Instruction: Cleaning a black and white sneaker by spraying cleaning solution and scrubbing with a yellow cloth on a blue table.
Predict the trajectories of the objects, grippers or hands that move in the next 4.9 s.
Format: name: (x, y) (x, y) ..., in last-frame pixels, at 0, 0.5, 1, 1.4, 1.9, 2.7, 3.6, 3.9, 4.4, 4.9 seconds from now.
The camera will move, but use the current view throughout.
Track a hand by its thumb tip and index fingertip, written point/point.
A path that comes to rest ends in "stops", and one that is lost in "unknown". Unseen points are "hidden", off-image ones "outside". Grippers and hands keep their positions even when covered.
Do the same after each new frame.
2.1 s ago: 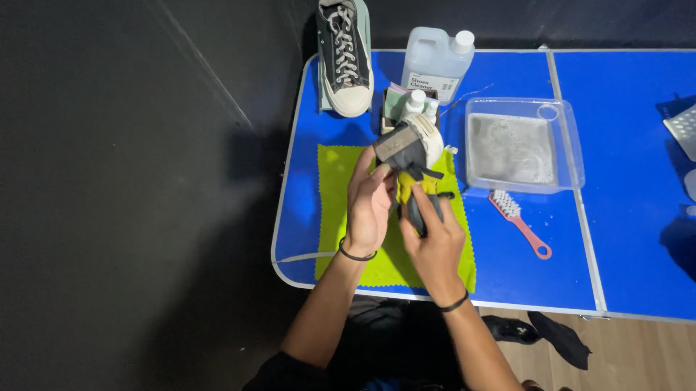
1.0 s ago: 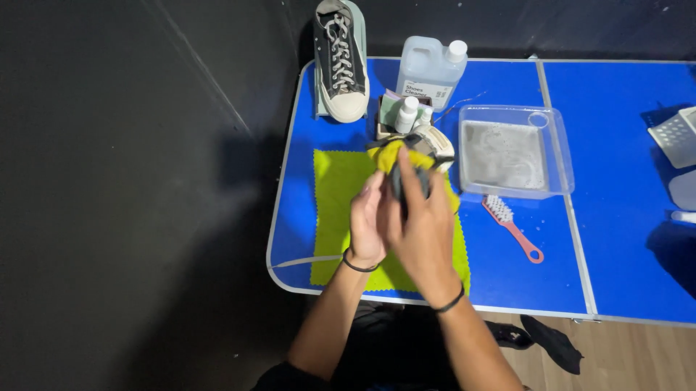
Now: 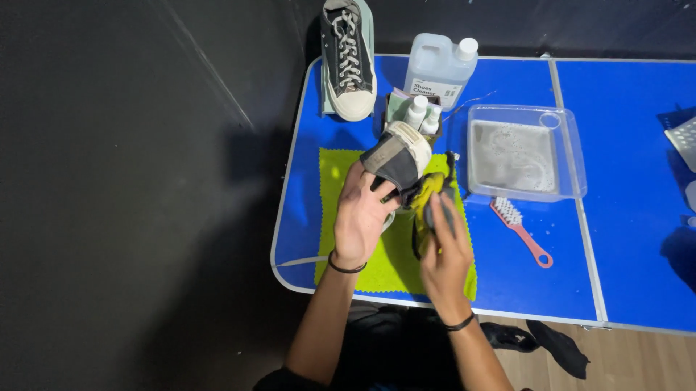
black and white sneaker: (398, 161) (379, 168) (384, 152) (381, 148) (374, 159) (394, 170) (392, 172) (394, 175) (376, 187) (382, 212)
yellow and gray cloth: (433, 198) (407, 147) (411, 211) (434, 185) (411, 193) (427, 191) (432, 182) (421, 205) (422, 179) (418, 220)
left hand: (361, 187)/(379, 155) (369, 190)/(381, 155) (377, 187)/(357, 158) (386, 193)/(362, 153) (380, 196)/(353, 154) (403, 195)/(403, 175) (403, 203)/(392, 172) (400, 203)/(394, 168) (368, 203)/(373, 177) (340, 205)/(354, 188)
right hand: (436, 226)/(433, 197) (394, 186)/(387, 157) (416, 245)/(406, 213) (426, 220)/(429, 194) (411, 211)/(416, 201) (406, 207)/(422, 206) (418, 213)/(418, 203) (426, 218)/(431, 203) (417, 210)/(419, 194) (427, 225)/(424, 224)

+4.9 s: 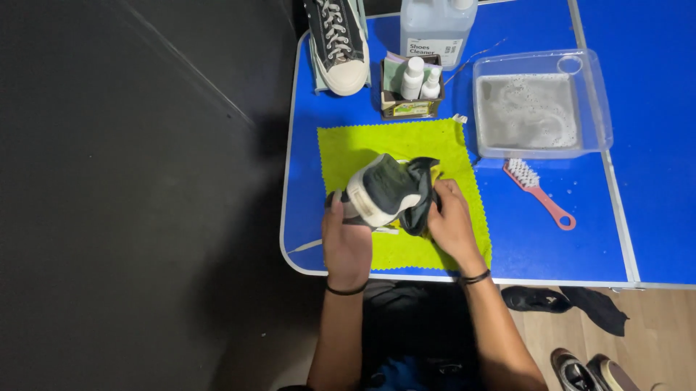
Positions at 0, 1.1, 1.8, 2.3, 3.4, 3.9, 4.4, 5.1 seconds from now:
black and white sneaker: (376, 193) (362, 212) (352, 212) (359, 209) (371, 200) (364, 208) (358, 210) (372, 200)
yellow and gray cloth: (421, 195) (411, 202) (384, 223) (394, 221) (366, 232) (397, 225) (384, 224) (346, 240)
left hand: (332, 191)/(344, 171) (308, 198)/(320, 210) (309, 192)/(322, 195) (308, 191)/(322, 198) (319, 207)/(329, 210) (312, 201)/(322, 205) (313, 200)/(322, 205) (312, 207)/(320, 214)
right hand: (431, 200)/(427, 199) (426, 191)/(416, 174) (400, 223)/(393, 214) (384, 212)/(400, 194) (347, 251)/(348, 232) (392, 204)/(397, 196) (384, 200)/(386, 191) (337, 271)/(335, 250)

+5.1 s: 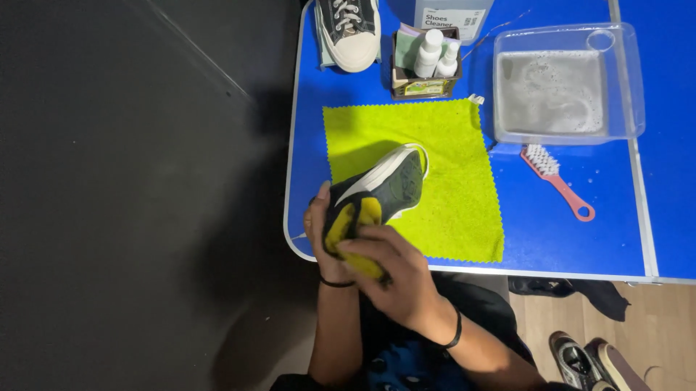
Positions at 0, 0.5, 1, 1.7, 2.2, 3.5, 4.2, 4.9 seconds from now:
black and white sneaker: (383, 189) (374, 198) (369, 207) (401, 218) (395, 237) (406, 254) (413, 243) (402, 258)
yellow and gray cloth: (356, 234) (410, 221) (397, 200) (392, 283) (445, 223) (450, 243) (436, 315) (445, 271)
left hand: (319, 196)/(327, 203) (317, 195)/(321, 185) (323, 197)/(333, 204) (361, 246)/(359, 263) (363, 243)/(360, 254) (389, 270)/(380, 287) (393, 277)/(381, 287) (396, 300)/(379, 304)
right hand: (345, 266)/(344, 244) (405, 208)/(409, 190) (395, 187)/(397, 173) (385, 304)/(374, 289) (442, 185)/(433, 178) (454, 227)/(453, 221) (430, 302)/(420, 291) (438, 260)/(430, 251)

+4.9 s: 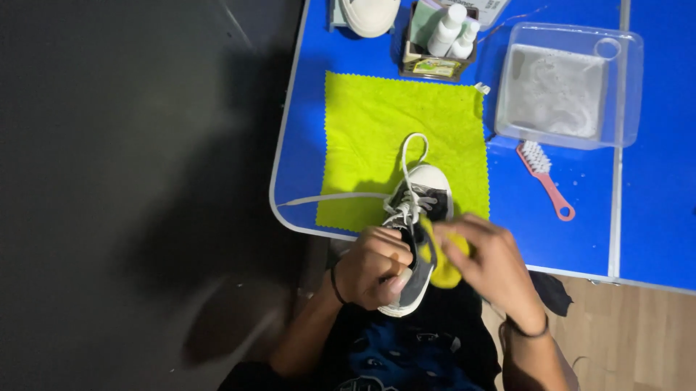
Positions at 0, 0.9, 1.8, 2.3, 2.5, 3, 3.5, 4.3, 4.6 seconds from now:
black and white sneaker: (413, 237) (357, 153) (399, 149) (392, 157) (395, 161) (405, 159) (394, 167) (394, 171) (401, 166)
yellow and gray cloth: (444, 255) (517, 212) (528, 219) (524, 212) (539, 198) (366, 182) (400, 176) (426, 143) (337, 191)
left hand: (406, 279)/(382, 281) (291, 103)/(303, 85) (349, 161)/(348, 150) (359, 201)/(312, 145) (362, 203)/(339, 159) (363, 206)/(352, 161) (365, 206)/(347, 163) (362, 208)/(352, 166) (355, 212)/(345, 179)
right hand: (439, 244)/(430, 234) (570, 221)/(553, 201) (572, 231)/(566, 203) (557, 225)/(575, 183) (536, 218)/(620, 167) (341, 220)/(331, 201) (416, 179)/(406, 169) (429, 163)/(425, 160) (337, 221)/(334, 212)

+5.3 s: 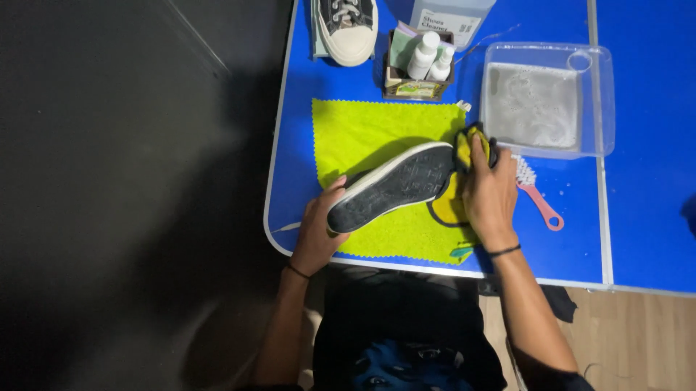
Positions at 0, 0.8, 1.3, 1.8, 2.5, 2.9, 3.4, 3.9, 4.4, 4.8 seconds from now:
black and white sneaker: (389, 187) (384, 194) (385, 193) (376, 188) (386, 168) (380, 163) (375, 165) (380, 160) (373, 161) (378, 138)
yellow and gray cloth: (463, 168) (432, 175) (434, 157) (402, 187) (384, 175) (354, 192) (434, 170) (334, 183) (408, 180) (395, 193)
left hand: (349, 226)/(346, 191) (344, 221)/(354, 198) (341, 216)/(355, 195) (343, 218)/(345, 186) (338, 177)/(326, 152) (322, 170)/(309, 145) (326, 166)/(318, 149) (296, 163)/(315, 149) (334, 156)/(325, 152) (304, 154)/(316, 153)
right hand: (468, 174)/(478, 138) (448, 185)/(439, 153) (440, 189)/(432, 161) (426, 210)/(410, 176) (371, 209)/(367, 177) (363, 213)/(359, 182) (439, 167)/(452, 133) (317, 213)/(302, 188) (408, 184)/(412, 152) (410, 212)/(408, 187)

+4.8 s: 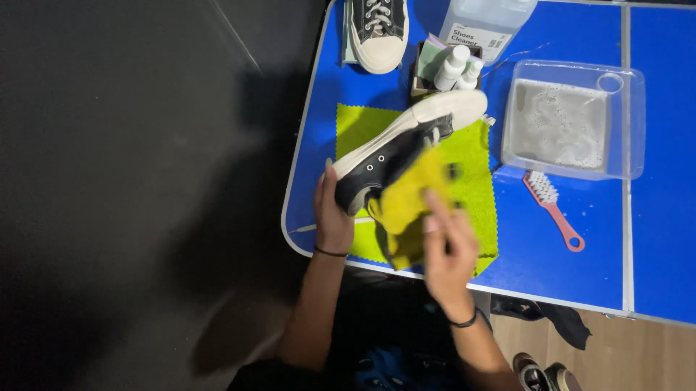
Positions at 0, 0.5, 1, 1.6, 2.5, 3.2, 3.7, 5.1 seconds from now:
black and white sneaker: (402, 146) (433, 149) (424, 169) (446, 155) (402, 178) (409, 146) (356, 199) (356, 160)
yellow and gray cloth: (415, 201) (425, 170) (471, 159) (440, 225) (451, 233) (442, 192) (444, 265) (521, 247)
left hand: (329, 157)/(340, 156) (354, 182)/(366, 170) (358, 189)/(369, 178) (373, 200)/(387, 185) (390, 197)/(395, 180) (415, 202)/(413, 185) (336, 200)/(353, 188) (335, 183)/(356, 159)
right hand: (430, 221)/(429, 196) (413, 214)/(397, 186) (469, 180)/(480, 143) (443, 230)/(452, 222) (433, 250)/(448, 245) (417, 230)/(409, 201) (463, 257)/(463, 256) (467, 259)/(453, 236)

